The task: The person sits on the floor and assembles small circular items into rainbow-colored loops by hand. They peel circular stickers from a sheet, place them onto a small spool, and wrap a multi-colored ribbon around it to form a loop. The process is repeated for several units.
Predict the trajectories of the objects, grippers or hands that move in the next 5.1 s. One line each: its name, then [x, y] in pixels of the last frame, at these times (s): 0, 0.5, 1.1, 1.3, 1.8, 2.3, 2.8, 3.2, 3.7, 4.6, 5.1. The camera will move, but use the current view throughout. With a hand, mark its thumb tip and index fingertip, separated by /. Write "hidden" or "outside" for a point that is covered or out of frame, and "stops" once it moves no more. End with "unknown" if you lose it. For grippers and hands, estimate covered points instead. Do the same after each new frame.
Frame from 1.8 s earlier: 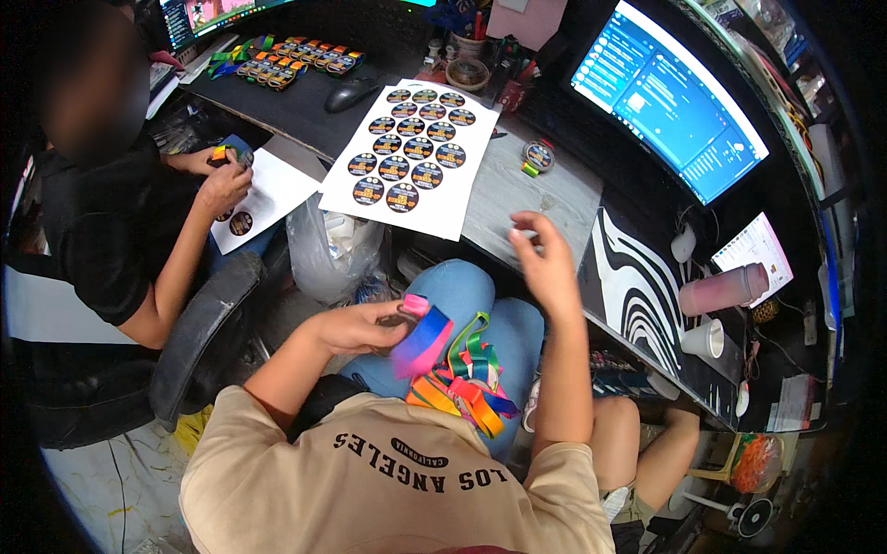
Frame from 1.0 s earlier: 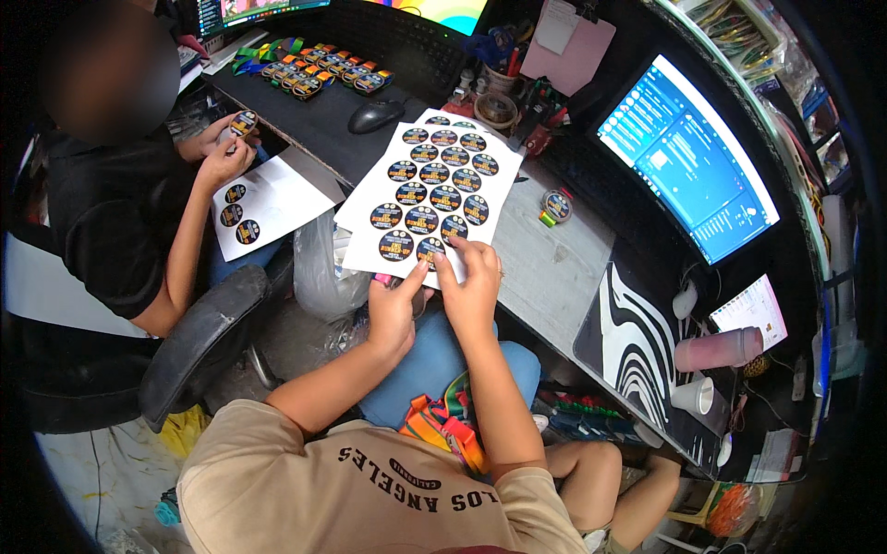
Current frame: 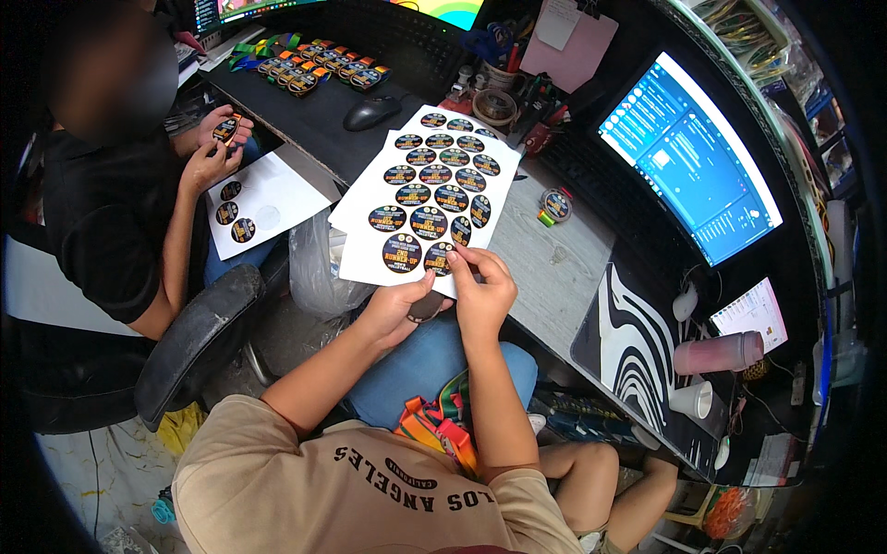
white sheet of round stickers: [432, 208] [432, 208] [428, 210] [428, 211] [428, 212] [427, 212] [424, 204] [425, 205] [425, 205] [417, 216] [417, 216]
round medal with rainbow ribbon: [425, 305] [424, 307] [422, 306] [422, 306] [423, 307] [423, 308] [420, 302] [421, 302] [422, 303] [435, 360] [472, 374]
round black sticker: [439, 259] [439, 260] [442, 262] [442, 262] [443, 262] [442, 264] [435, 263] [438, 258] [432, 260] [494, 379] [480, 384]
round black sticker: [402, 252] [402, 253] [406, 258] [406, 258] [407, 260] [408, 259] [399, 247] [399, 251] [398, 252] [380, 257] [380, 257]
left hand: [430, 272]/[440, 252] [429, 269]/[438, 253] [431, 273]/[440, 262] [431, 272]/[441, 261] [432, 273]/[442, 261] [431, 274]/[441, 261] [411, 252]/[434, 250] [413, 252]/[432, 248] [410, 251]/[431, 248] [426, 308]/[468, 331] [471, 317]/[508, 349]
right hand: [453, 255]/[460, 247] [454, 256]/[459, 248] [456, 251]/[458, 244] [456, 252]/[458, 245] [457, 256]/[458, 252] [458, 259]/[457, 253] [454, 265]/[455, 259] [458, 266]/[464, 245] [450, 270]/[454, 260] [511, 375]/[517, 364] [499, 386]/[523, 357]

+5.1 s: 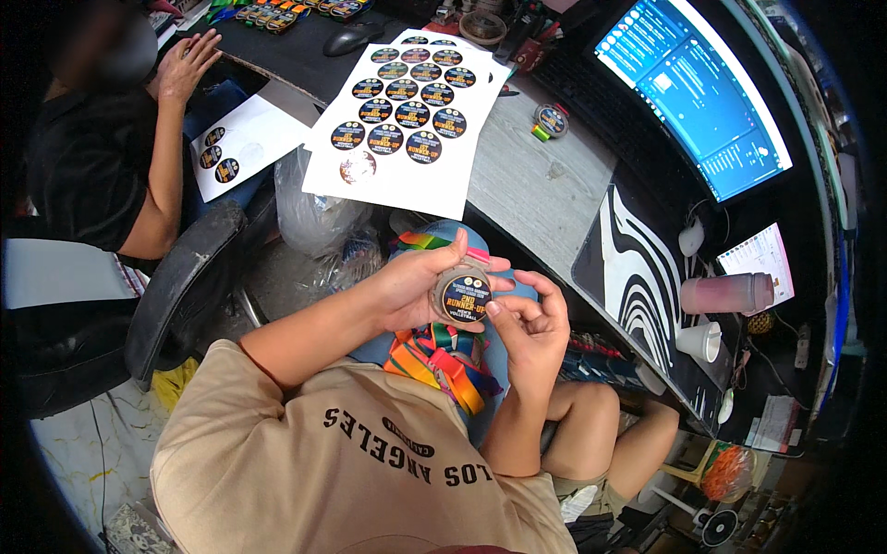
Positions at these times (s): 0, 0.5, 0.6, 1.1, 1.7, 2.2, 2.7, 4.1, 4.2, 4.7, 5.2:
round medal with rainbow ribbon: [462, 294] [461, 292] [460, 292] [460, 291] [460, 291] [460, 290] [455, 279] [445, 411] [449, 426] [435, 515] outside
round black sticker: [467, 296] [464, 295] [463, 295] [461, 294] [459, 294] [460, 292] [455, 279] [432, 394] hidden hidden hidden
right hand: [492, 306]/[518, 273] [488, 303]/[513, 272] [488, 304]/[513, 271] [486, 302]/[509, 270] [485, 301]/[509, 269] [478, 300]/[503, 273] [441, 329]/[479, 288] [638, 281]/[622, 278] [677, 284]/[664, 283] [793, 387]/[792, 372] unknown

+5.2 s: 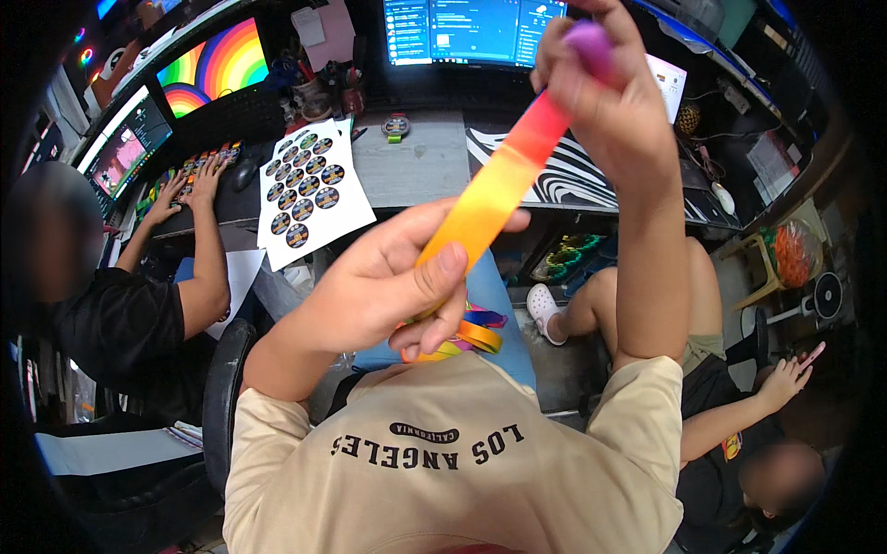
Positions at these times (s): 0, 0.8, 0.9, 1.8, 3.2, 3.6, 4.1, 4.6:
round medal with rainbow ribbon: [441, 298] [418, 318] [409, 323] [401, 320] [421, 306] [416, 304] [509, 165] [445, 298]
left hand: [453, 234]/[501, 228] [368, 207]/[437, 227] [370, 206]/[437, 227] [375, 185]/[435, 207] [394, 146]/[400, 118] [337, 145]/[412, 127] [382, 195]/[460, 270] [447, 277]/[471, 240]
right hand: [572, 86]/[554, 4] [452, 242]/[473, 232] [449, 245]/[469, 228] [458, 259]/[456, 255] [433, 283]/[444, 262] [440, 285]/[440, 285] [493, 231]/[498, 221] [490, 242]/[471, 229]

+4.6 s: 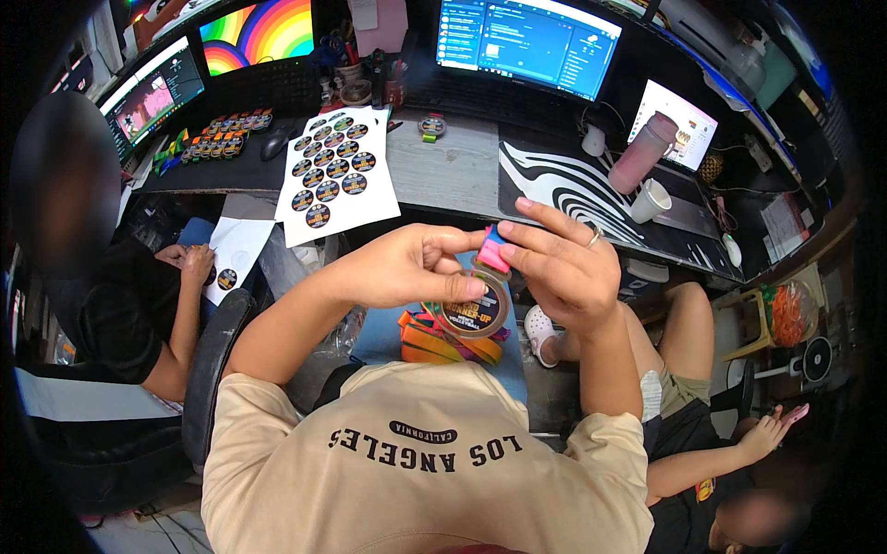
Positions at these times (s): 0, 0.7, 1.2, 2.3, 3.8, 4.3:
round medal with rainbow ribbon: [473, 303] [480, 258] [473, 211] [454, 132] stops
round black sticker: [473, 303] [480, 258] [473, 211] [454, 132] stops
left hand: [479, 283]/[504, 252] [471, 283]/[497, 230] [465, 233]/[479, 211] [478, 174]/[465, 152] [461, 165]/[451, 158] [464, 167]/[451, 160]
right hand: [524, 257]/[511, 241] [499, 251]/[510, 218] [487, 217]/[501, 201] [464, 136]/[470, 132] stops

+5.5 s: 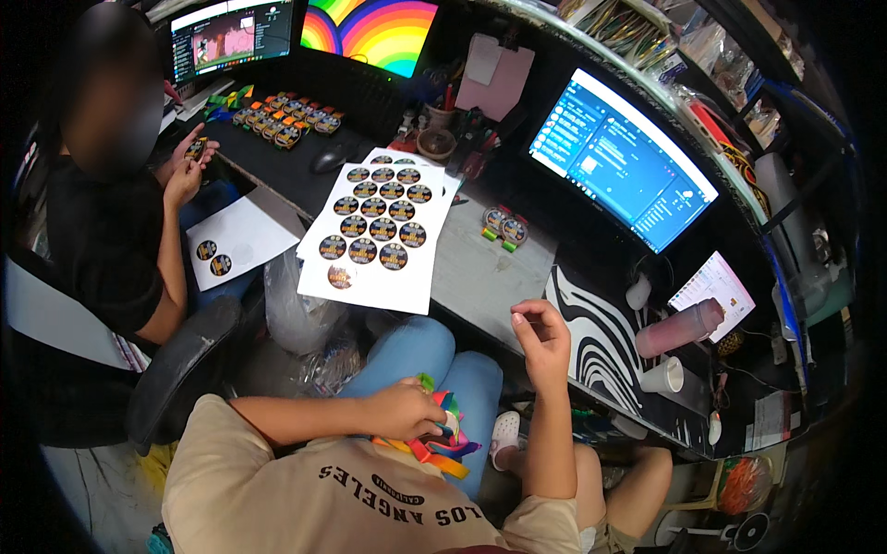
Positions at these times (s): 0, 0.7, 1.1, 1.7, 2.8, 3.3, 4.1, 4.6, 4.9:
round medal with rainbow ribbon: hidden [423, 361] [406, 453] [373, 382] [324, 313] [324, 313] [322, 313] hidden hidden
round black sticker: [341, 276] [341, 276] [341, 276] [330, 275] [349, 284] [349, 286] [347, 284] [357, 285] [363, 290]
left hand: [435, 435]/[433, 423] [393, 327]/[451, 348] [410, 476]/[442, 480] [400, 409]/[405, 376] [342, 285]/[332, 268] [344, 289]/[334, 273] [347, 297]/[335, 277] [362, 308]/[348, 279] [367, 313]/[354, 279]
right hand: [515, 318]/[516, 310] [432, 401]/[421, 404] [454, 268]/[445, 273] [379, 291]/[394, 262] [391, 287]/[401, 251] [295, 486]/[256, 430] [288, 429]/[279, 406] [373, 292]/[383, 280] [371, 291]/[386, 283]

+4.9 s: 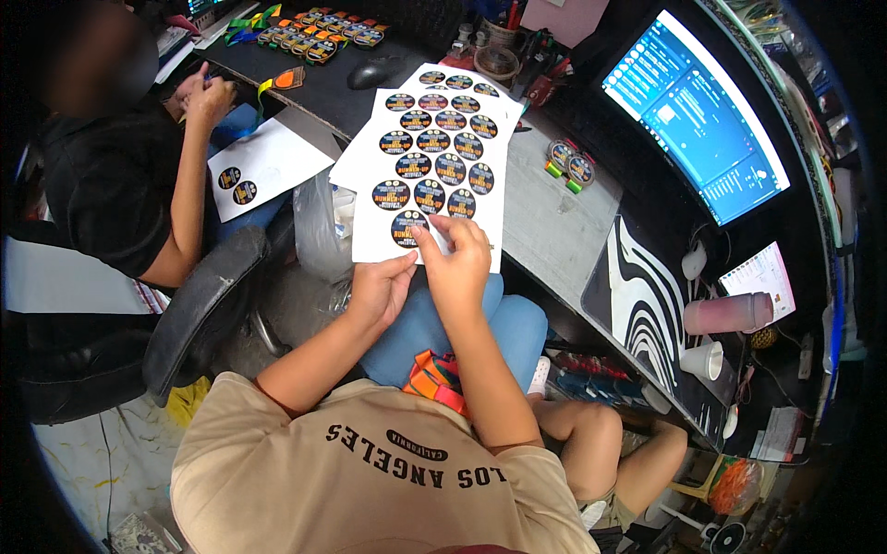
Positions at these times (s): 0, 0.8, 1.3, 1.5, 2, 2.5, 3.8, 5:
round medal with rainbow ribbon: hidden hidden [405, 275] [406, 276] hidden hidden [392, 263] [474, 325]
round black sticker: [410, 229] [415, 234] [416, 236] [418, 236] [422, 238] [422, 238] [417, 248] [532, 314]
left hand: [413, 255]/[399, 213] [419, 261]/[406, 217] [403, 241]/[405, 219] [403, 242]/[404, 221] [407, 244]/[406, 221] [407, 244]/[409, 220] [370, 219]/[394, 204] [471, 265]/[508, 311]
right hand: [420, 230]/[437, 221] [429, 232]/[440, 224] [432, 233]/[438, 223] [431, 229]/[435, 215] [435, 227]/[436, 217] [434, 226]/[438, 216] [435, 247]/[435, 242] [552, 302]/[561, 274]

